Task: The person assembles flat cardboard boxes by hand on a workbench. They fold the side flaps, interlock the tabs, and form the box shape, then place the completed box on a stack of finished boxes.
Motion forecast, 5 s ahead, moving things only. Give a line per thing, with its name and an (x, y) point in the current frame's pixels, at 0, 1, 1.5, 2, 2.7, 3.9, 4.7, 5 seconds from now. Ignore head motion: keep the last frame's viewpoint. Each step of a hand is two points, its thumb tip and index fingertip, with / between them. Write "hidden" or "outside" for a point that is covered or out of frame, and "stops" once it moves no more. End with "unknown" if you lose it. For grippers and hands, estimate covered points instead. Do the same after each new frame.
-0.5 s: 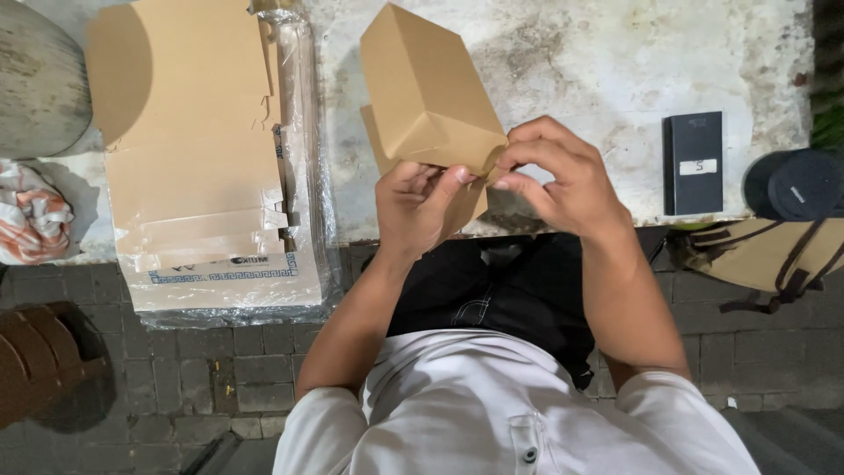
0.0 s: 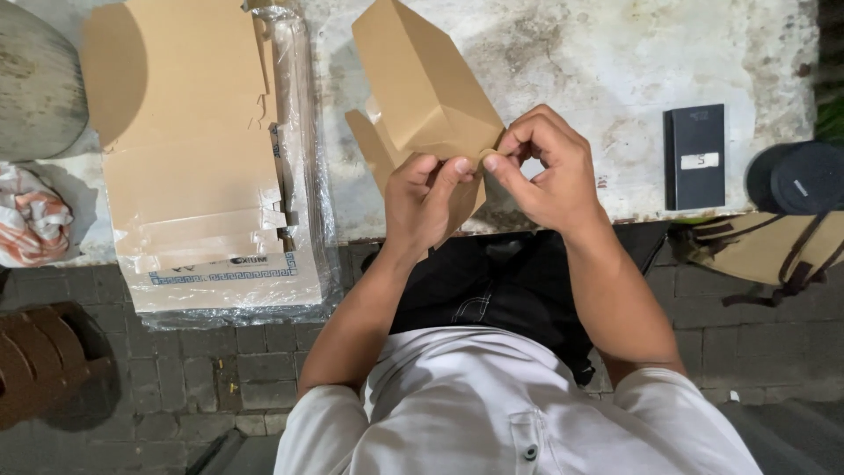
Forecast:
brown cardboard box: (425, 103) (422, 124) (415, 110) (478, 118) (403, 147) (468, 155) (439, 144) (438, 144)
left hand: (464, 157)/(467, 168) (476, 170)/(471, 176) (472, 157)/(462, 173) (457, 206)/(461, 207) (492, 146)/(475, 130) (462, 161)/(441, 126) (495, 194)/(473, 183) (454, 170)/(459, 171)
right hand: (488, 152)/(505, 153) (489, 152)/(509, 119) (472, 160)/(499, 123) (583, 128)/(588, 80) (450, 232)/(495, 178) (513, 158)/(514, 147) (481, 192)/(496, 174) (515, 178)/(515, 173)

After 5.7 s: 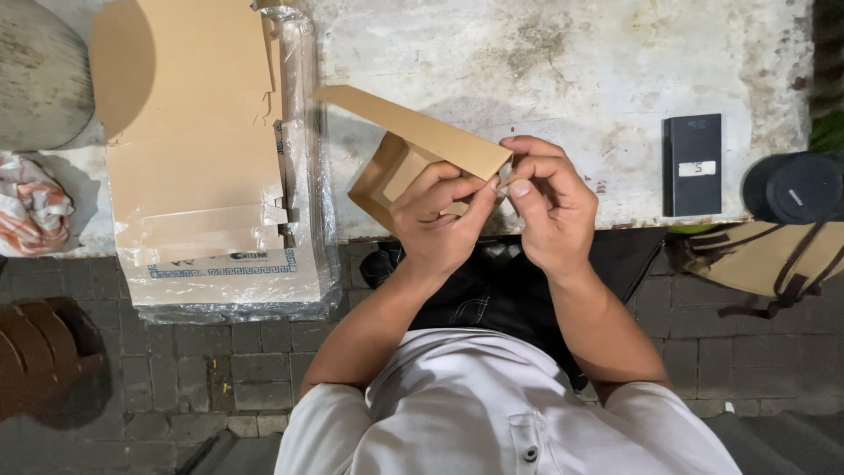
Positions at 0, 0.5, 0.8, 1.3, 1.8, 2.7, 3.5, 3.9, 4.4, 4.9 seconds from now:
brown cardboard box: (419, 158) (420, 167) (423, 183) (431, 196) (426, 185) (494, 115) (565, 135) (576, 145) stops
left hand: (494, 175)/(486, 182) (495, 186)/(491, 189) (486, 190)/(479, 207) (498, 195)/(498, 200) (484, 184)/(489, 192) (453, 183)/(446, 142) (479, 175)/(485, 165) (491, 184)/(495, 174) (496, 186)/(498, 177) (498, 192)/(505, 182)
right hand: (517, 176)/(515, 180) (512, 177)/(520, 177) (505, 185)/(511, 186) (503, 187)/(509, 183) (493, 193)/(518, 164) (598, 154)/(597, 139) (520, 177)/(539, 172) (511, 184)/(521, 183) (519, 185)/(530, 176) (509, 189)/(521, 188)

